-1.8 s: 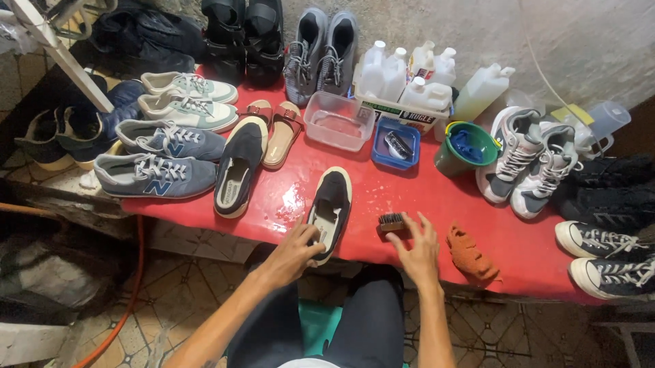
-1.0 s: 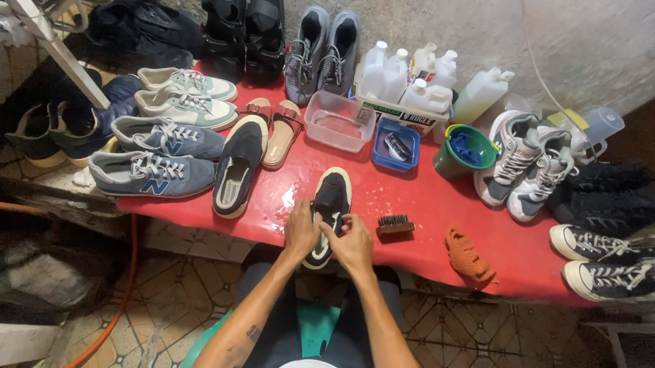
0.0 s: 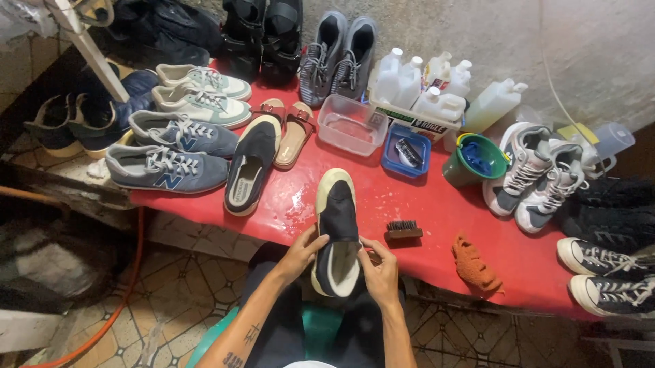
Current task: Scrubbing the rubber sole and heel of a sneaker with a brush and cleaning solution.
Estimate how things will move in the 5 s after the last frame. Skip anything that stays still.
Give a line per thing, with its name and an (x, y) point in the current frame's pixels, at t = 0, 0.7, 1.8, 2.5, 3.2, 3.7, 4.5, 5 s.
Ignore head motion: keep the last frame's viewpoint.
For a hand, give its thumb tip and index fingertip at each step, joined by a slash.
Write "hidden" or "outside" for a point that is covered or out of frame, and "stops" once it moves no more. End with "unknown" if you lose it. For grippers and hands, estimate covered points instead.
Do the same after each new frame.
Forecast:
black slip-on sneaker with cream sole: (337, 233) (323, 238) (337, 250) (343, 248) (339, 238) (329, 233) (332, 237) (340, 242)
orange cloth: (475, 267) (475, 268) (390, 210) (394, 229) (371, 235) (361, 237) (373, 241) (383, 248)
left hand: (328, 236)/(334, 221) (321, 243)/(320, 218) (320, 239)/(353, 252) (335, 243)/(334, 220) (337, 228)/(330, 208) (317, 218)/(354, 227) (319, 230)/(314, 211) (350, 258)/(344, 227)
right hand: (359, 248)/(355, 238) (442, 263)/(459, 253) (407, 203)/(423, 207) (392, 217)/(391, 200) (361, 237)/(346, 225) (363, 257)/(343, 247) (339, 242)/(349, 250) (363, 236)/(360, 225)

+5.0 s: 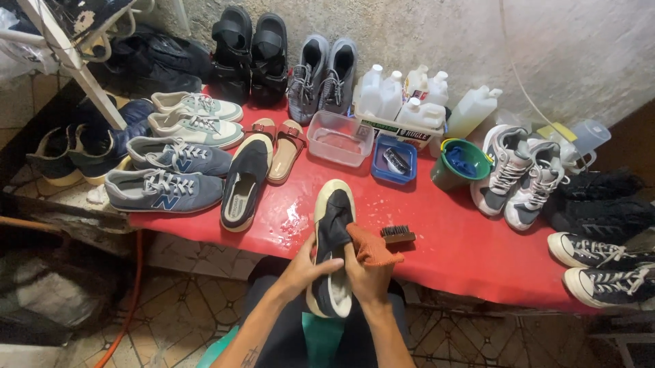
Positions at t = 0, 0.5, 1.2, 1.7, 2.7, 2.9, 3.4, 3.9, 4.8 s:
black slip-on sneaker with cream sole: (332, 247) (326, 229) (326, 229) (319, 226) (315, 226) (316, 227) (316, 224) (320, 231) (320, 231)
orange cloth: (372, 248) (355, 246) (356, 239) (359, 221) (350, 217) (347, 220) (354, 237) (347, 251) (355, 234)
left hand: (342, 261)/(335, 234) (320, 222)/(323, 215) (342, 218)/(337, 198) (331, 221)/(340, 198) (328, 218)/(335, 197) (328, 219)/(335, 196) (334, 219)/(329, 217) (321, 220)/(322, 211) (303, 218)/(299, 215)
right hand: (352, 239)/(349, 229) (329, 239)/(345, 256) (337, 242)/(340, 241) (335, 216)/(346, 235) (330, 210)/(339, 223) (325, 213)/(335, 218) (372, 216)/(360, 221) (378, 224)/(362, 219) (383, 252)/(391, 232)

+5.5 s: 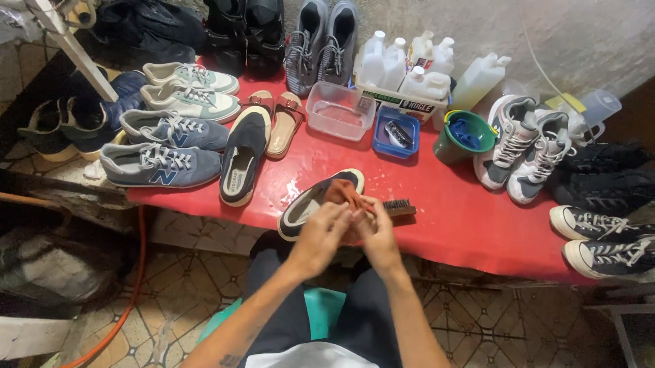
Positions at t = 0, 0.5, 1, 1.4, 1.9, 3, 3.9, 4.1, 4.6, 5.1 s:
black slip-on sneaker with cream sole: (316, 201) (316, 201) (338, 193) (330, 198) (326, 196) (319, 201) stops
orange cloth: (349, 200) (344, 260) (350, 259) (370, 178) (337, 209) (337, 192) (340, 189) (332, 200) (366, 169) (344, 184)
left hand: (350, 211)/(356, 211) (340, 255)/(327, 251) (342, 208)/(332, 198) (340, 199)/(327, 206) (325, 196)/(323, 205) (333, 196)/(340, 204) (331, 193)/(333, 197) (334, 188)/(339, 197) (343, 179)/(337, 183) (332, 186)/(323, 189)
right hand: (354, 210)/(354, 197) (362, 261)/(350, 249) (371, 249)/(367, 249) (365, 184)/(366, 180) (327, 234)/(330, 204) (338, 223)/(340, 188) (339, 214)/(344, 184) (337, 217)/(336, 198) (359, 179)/(366, 161) (345, 208)/(345, 178)

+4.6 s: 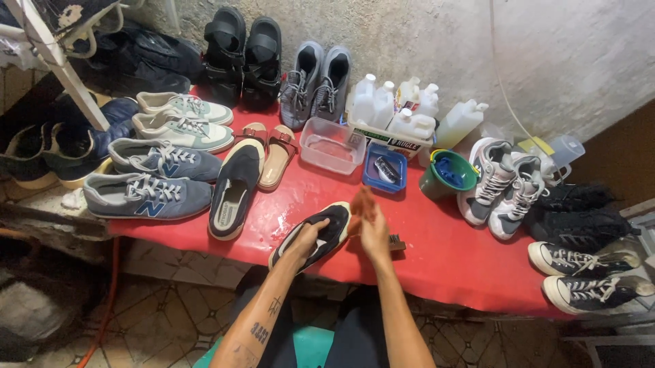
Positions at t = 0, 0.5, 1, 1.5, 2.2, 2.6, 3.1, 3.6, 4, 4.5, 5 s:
orange cloth: (361, 208) (338, 220) (331, 239) (363, 232) (339, 223) (320, 260) (359, 285) (367, 225) (320, 235) (285, 282) (356, 231)
left hand: (339, 217)/(331, 219) (326, 221)/(316, 223) (333, 215)/(324, 221) (327, 223)/(321, 225) (324, 219)/(330, 218) (333, 222)/(328, 225) (320, 251)/(313, 253) (306, 234)/(307, 240) (304, 234)/(311, 237) (307, 237)/(308, 237) (306, 240)/(310, 235)
right hand: (355, 218)/(362, 200) (338, 245)/(339, 214) (322, 260)/(330, 237) (372, 232)/(369, 241) (337, 249)/(340, 216) (311, 273)/(317, 253) (373, 283)/(371, 269) (357, 241)/(354, 250) (323, 266)/(313, 227) (301, 311)/(277, 277) (356, 247)/(358, 216)

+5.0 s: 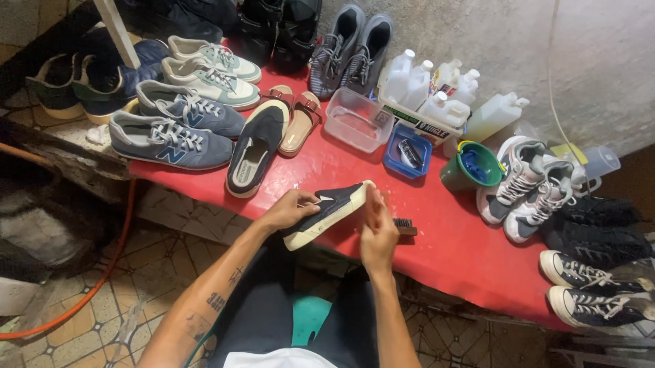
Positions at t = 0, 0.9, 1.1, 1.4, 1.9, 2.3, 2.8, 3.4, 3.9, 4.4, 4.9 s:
black slip-on sneaker with cream sole: (327, 213) (329, 205) (330, 206) (324, 208) (324, 203) (330, 212) (355, 232) (314, 244) (305, 240) (321, 263) (328, 269)
orange cloth: (372, 208) (306, 227) (301, 234) (331, 251) (309, 226) (336, 269) (354, 274) (350, 269) (368, 286) (380, 256) (359, 222)
left hand: (318, 210)/(323, 205) (312, 205)/(318, 206) (316, 204)/(314, 210) (313, 198)/(311, 204) (309, 197)/(307, 206) (327, 207)/(324, 210) (346, 264)/(346, 251) (294, 225)/(322, 223) (282, 228)/(302, 227) (306, 252)/(335, 252) (319, 252)/(324, 231)
right hand: (369, 223)/(375, 192) (302, 256)/(296, 222) (304, 264)/(289, 230) (345, 240)/(341, 236) (308, 259)/(299, 222) (357, 259)/(352, 257) (339, 264)/(339, 261) (348, 269)/(342, 253) (383, 279)/(370, 265) (397, 258)/(384, 247) (351, 236)/(348, 206)

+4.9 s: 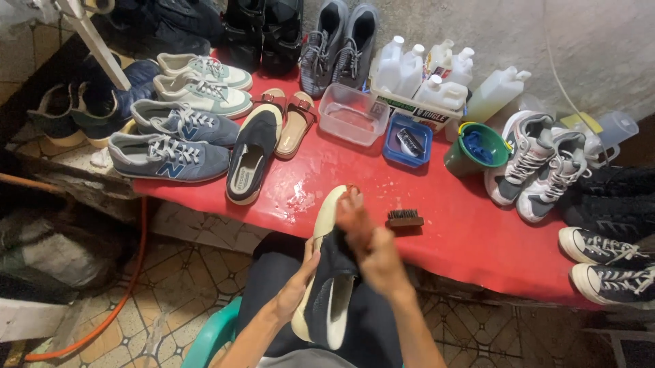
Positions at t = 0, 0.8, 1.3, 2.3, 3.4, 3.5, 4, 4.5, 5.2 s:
black slip-on sneaker with cream sole: (329, 268) (338, 260) (333, 262) (335, 234) (327, 223) (330, 223) (341, 225) (341, 216) (363, 221)
orange cloth: (353, 218) (377, 210) (352, 226) (342, 227) (337, 245) (337, 253) (402, 203) (341, 235) (394, 208)
left hand: (316, 251)/(322, 230) (335, 253)/(338, 228) (332, 268)/(333, 227) (348, 263)/(319, 199) (333, 256)/(308, 209) (312, 261)/(306, 209) (328, 263)/(317, 213) (326, 239)/(319, 201) (356, 262)/(340, 207)
right hand: (347, 232)/(340, 203) (371, 225)/(359, 199) (349, 239)/(344, 214) (356, 244)/(338, 216) (338, 263)/(326, 228) (356, 277)/(331, 233) (392, 229)/(404, 186) (335, 266)/(328, 229) (398, 240)/(406, 187)

